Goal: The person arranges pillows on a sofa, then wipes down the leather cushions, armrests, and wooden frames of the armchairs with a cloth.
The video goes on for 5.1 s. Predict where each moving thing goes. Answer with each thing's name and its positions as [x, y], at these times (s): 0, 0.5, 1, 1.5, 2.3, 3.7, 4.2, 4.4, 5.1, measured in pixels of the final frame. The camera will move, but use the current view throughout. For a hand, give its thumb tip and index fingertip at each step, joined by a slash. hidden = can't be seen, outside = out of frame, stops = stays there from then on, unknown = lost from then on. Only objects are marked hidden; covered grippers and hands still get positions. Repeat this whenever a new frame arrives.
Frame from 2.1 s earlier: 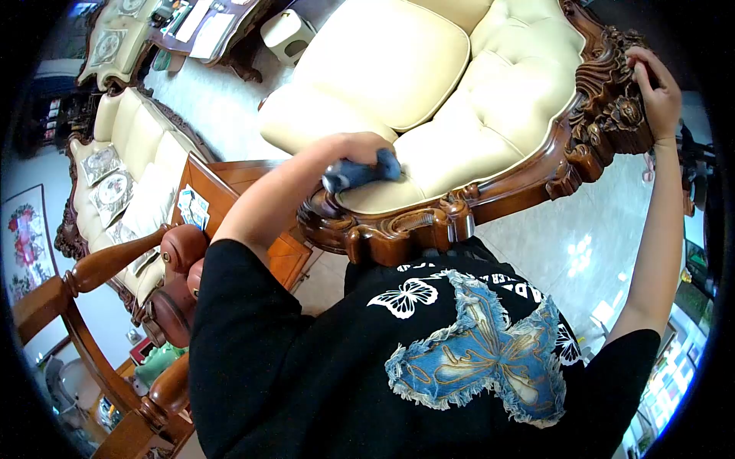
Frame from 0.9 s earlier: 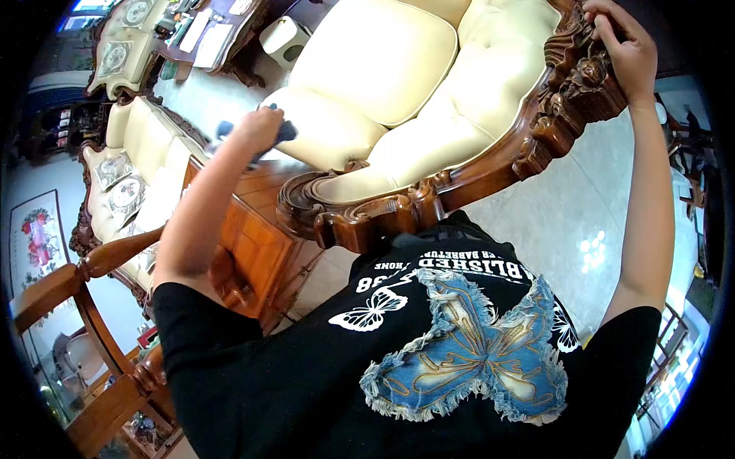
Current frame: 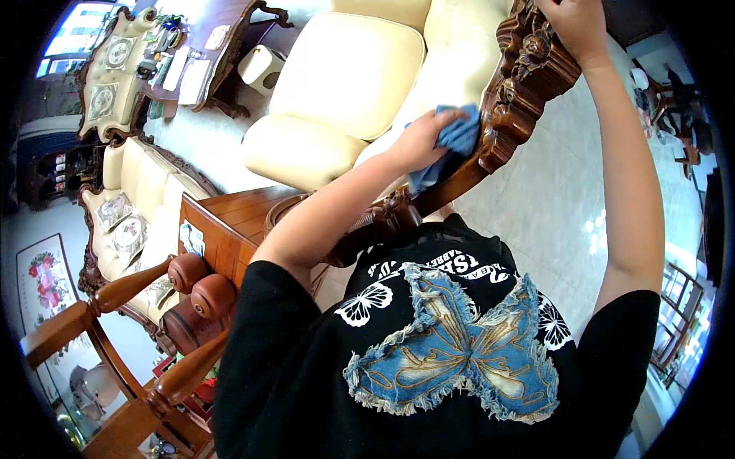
blue cleaning cloth: [452, 138] [412, 117] [364, 179] [439, 158] [440, 169] [329, 158] [254, 171] [277, 190] [323, 203]
left hand: [436, 151]/[462, 122] [403, 117]/[417, 92] [378, 168]/[400, 164] [428, 169]/[445, 146] [458, 217]/[458, 217] [334, 167]/[331, 147] [266, 186]/[253, 163] [279, 199]/[266, 181] [326, 207]/[305, 190]

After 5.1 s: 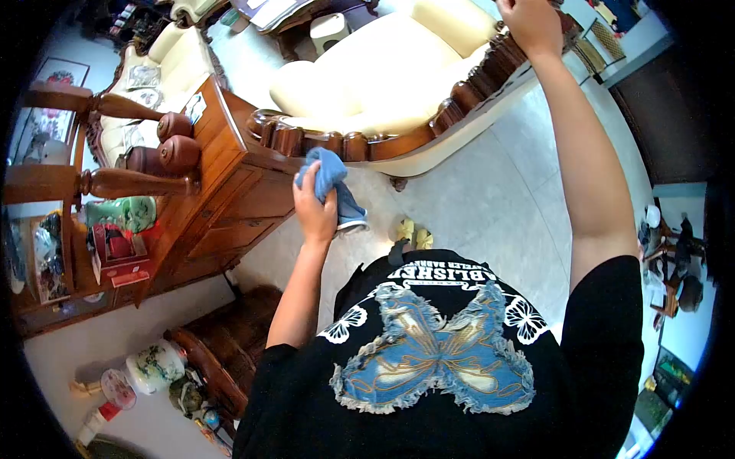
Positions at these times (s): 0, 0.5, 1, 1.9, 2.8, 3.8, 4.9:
blue cleaning cloth: [330, 180] [457, 147] [462, 79] [528, 132] [550, 18] [628, 40] [601, 52]
left hand: [330, 186]/[318, 159] [453, 171]/[469, 141] [479, 107]/[492, 93] [516, 135]/[513, 84] [495, 91]/[476, 56] [518, 77]/[497, 38] [550, 50]/[525, 17]
right hand: outside/[509, 4] outside outside [501, 155]/[551, 104] [570, 41]/[552, 11] [636, 57]/[629, 26] [600, 59]/[603, 45]

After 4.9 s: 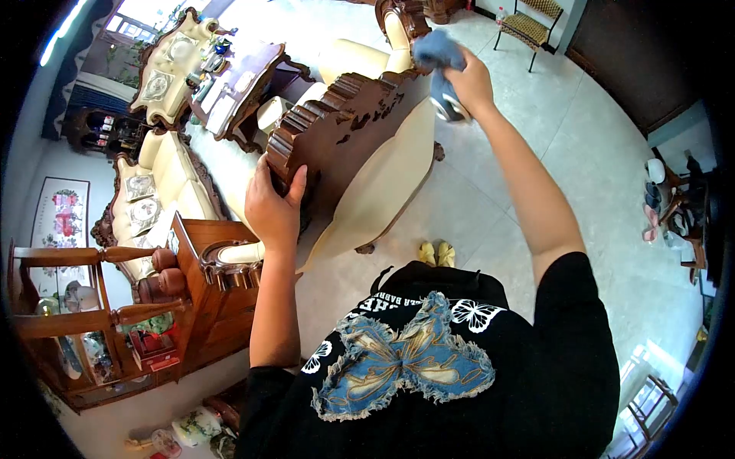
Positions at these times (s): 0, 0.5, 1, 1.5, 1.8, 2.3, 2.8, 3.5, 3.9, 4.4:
blue cleaning cloth: [440, 62] [377, 108] [365, 193] [390, 189] [386, 188] [422, 170] [469, 76] [422, 156] [481, 41] [434, 147]
left hand: [304, 167]/[265, 156] [328, 150]/[293, 136] [380, 116]/[351, 88] [384, 163]/[353, 128] [376, 164]/[355, 143] [392, 144]/[381, 129] [403, 126]/[388, 112] [369, 141]/[355, 130] [374, 136]/[358, 128] [370, 130]/[353, 123]
right hand: [441, 73]/[441, 49] [380, 135]/[405, 98] [361, 211]/[380, 189] [386, 199]/[413, 187] [376, 201]/[400, 188] [419, 170]/[430, 171] [462, 90]/[479, 79] [417, 162]/[431, 156] [475, 54]/[486, 44] [433, 143]/[441, 144]

